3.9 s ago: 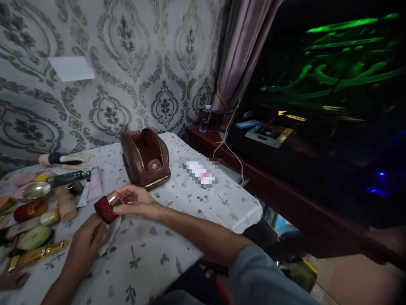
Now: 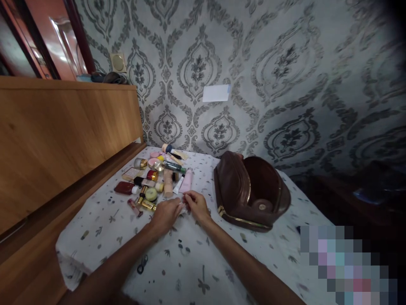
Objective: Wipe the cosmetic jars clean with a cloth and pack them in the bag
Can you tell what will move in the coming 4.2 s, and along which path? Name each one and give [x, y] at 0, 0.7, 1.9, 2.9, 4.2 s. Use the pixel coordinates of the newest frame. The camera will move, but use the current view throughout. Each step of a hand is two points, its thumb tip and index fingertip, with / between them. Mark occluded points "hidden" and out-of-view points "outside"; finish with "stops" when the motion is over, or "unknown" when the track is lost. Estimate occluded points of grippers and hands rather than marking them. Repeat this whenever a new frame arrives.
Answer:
white wiping cloth: [181, 204] [184, 200] [176, 216] [189, 214] [183, 217]
glass jar with gold lid: [140, 164] [139, 163] [188, 213] stops
left hand: [181, 205]/[180, 210] [148, 160]/[141, 159] [184, 200]/[179, 200] [189, 215]/[194, 208] [190, 220]/[189, 218]
right hand: [184, 195]/[181, 197] [185, 198]/[180, 198] [185, 229]/[190, 207] [184, 229]/[190, 208] [185, 232]/[189, 210]

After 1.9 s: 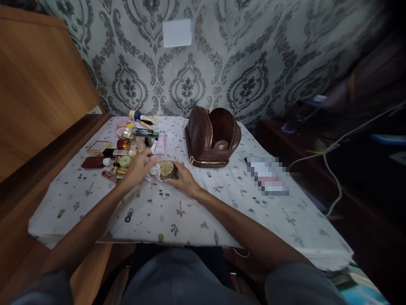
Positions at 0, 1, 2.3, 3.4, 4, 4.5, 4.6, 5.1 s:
white wiping cloth: [154, 172] [164, 167] [159, 170] [161, 165] [167, 169] [174, 172] [174, 171] [165, 166]
glass jar with gold lid: [167, 170] [166, 173] [166, 172] [164, 176] [165, 179] [172, 169] [173, 168] [173, 164]
left hand: [158, 157]/[154, 158] [164, 167]/[168, 161] [165, 170]/[165, 170] [168, 163]/[168, 164] [170, 169]/[175, 169] [171, 175]/[179, 173] [170, 174]/[178, 172] [165, 166]/[170, 165]
right hand: [164, 180]/[166, 162] [163, 181]/[166, 164] [164, 182]/[166, 165] [166, 180]/[167, 170] [167, 181]/[168, 173] [168, 178]/[170, 163] [170, 178]/[171, 162] [173, 172]/[173, 158]

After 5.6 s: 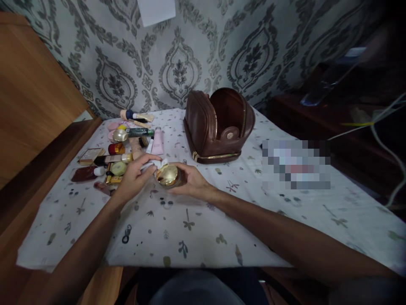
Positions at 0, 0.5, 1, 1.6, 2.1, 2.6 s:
white wiping cloth: [155, 164] [163, 172] [172, 171] [167, 175] [167, 184] [162, 178]
glass jar with gold lid: [170, 176] [170, 183] [173, 177] [177, 171] [175, 180] [174, 170]
left hand: [156, 164]/[160, 160] [163, 171]/[171, 169] [169, 181]/[178, 169] [169, 178]/[170, 173] [171, 174]/[172, 174] [164, 165]/[159, 172]
right hand: [166, 194]/[164, 167] [164, 195]/[168, 179] [165, 187]/[167, 170] [169, 182]/[170, 166] [166, 191]/[164, 171] [166, 185]/[169, 167]

